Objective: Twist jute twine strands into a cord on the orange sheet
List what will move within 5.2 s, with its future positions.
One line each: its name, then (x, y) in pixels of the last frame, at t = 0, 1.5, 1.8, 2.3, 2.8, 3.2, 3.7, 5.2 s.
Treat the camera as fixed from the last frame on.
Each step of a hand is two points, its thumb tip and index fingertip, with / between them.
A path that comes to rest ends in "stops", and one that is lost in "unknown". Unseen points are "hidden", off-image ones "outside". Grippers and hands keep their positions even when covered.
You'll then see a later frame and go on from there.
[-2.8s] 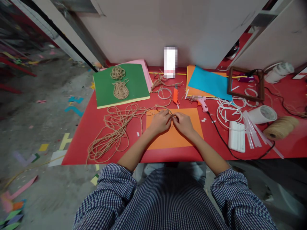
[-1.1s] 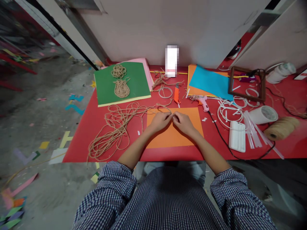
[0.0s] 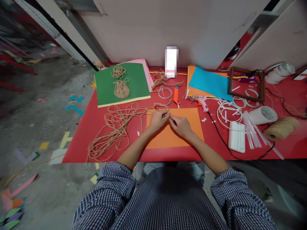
left hand: (169, 113)/(166, 119) (171, 118)/(170, 116) (171, 117)/(170, 116) (170, 116)/(169, 116) (173, 118)/(171, 119) (173, 120)/(172, 118) (172, 120)/(172, 118) (172, 115)/(171, 119)
right hand: (170, 120)/(170, 122) (175, 117)/(174, 119) (175, 117)/(174, 119) (175, 117)/(175, 119) (174, 115)/(174, 117) (174, 115)/(174, 119) (175, 116)/(175, 117) (174, 117)/(174, 120)

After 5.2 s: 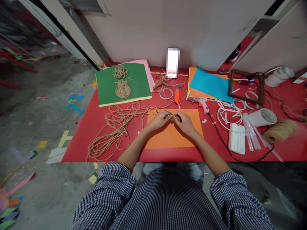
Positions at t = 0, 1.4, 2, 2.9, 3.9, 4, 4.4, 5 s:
left hand: (172, 116)/(172, 120) (174, 114)/(174, 117) (174, 117)/(172, 117) (176, 117)/(175, 121) (171, 115)/(172, 113) (172, 115)/(172, 113) (169, 116)/(171, 116) (170, 117)/(169, 119)
right hand: (175, 118)/(175, 120) (174, 116)/(174, 112) (175, 116)/(174, 118) stops

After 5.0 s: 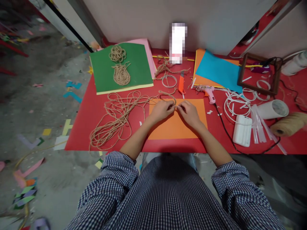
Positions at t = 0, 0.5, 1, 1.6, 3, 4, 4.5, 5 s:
left hand: (174, 107)/(173, 109) (176, 103)/(174, 107) (178, 100)/(176, 106) (178, 106)/(176, 108) (180, 109)/(180, 109) (177, 110)/(176, 111) (178, 105)/(176, 109) (178, 105)/(175, 111)

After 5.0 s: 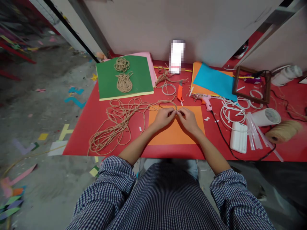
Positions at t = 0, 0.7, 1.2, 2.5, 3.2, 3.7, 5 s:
left hand: (176, 111)/(174, 117) (176, 115)/(174, 119) (176, 109)/(175, 114) (175, 108)/(174, 112) (176, 114)/(174, 114) (175, 114)/(174, 114) (179, 117)/(178, 116)
right hand: (177, 112)/(176, 115) (180, 111)/(180, 116) (175, 114)/(174, 119) (177, 114)/(178, 107) (179, 114)/(178, 117) stops

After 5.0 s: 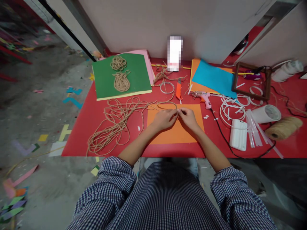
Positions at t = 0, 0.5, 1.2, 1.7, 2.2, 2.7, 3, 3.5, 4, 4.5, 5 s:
left hand: (177, 116)/(177, 114) (175, 117)/(175, 114) (171, 110)/(171, 109) (176, 112)/(176, 111) (177, 112)/(175, 114) (176, 108)/(174, 111) (174, 107)/(172, 109) (176, 116)/(175, 116) (177, 117)/(175, 117) (177, 116)/(175, 115) (176, 114)/(175, 112)
right hand: (177, 109)/(177, 116) (177, 112)/(175, 113) (176, 110)/(177, 112) (177, 113)/(175, 112) (175, 116)/(174, 117) (173, 113)/(175, 116) (174, 113)/(176, 115) (176, 112)/(173, 111) (175, 112)/(176, 115) (174, 111)/(176, 110) (176, 111)/(172, 110)

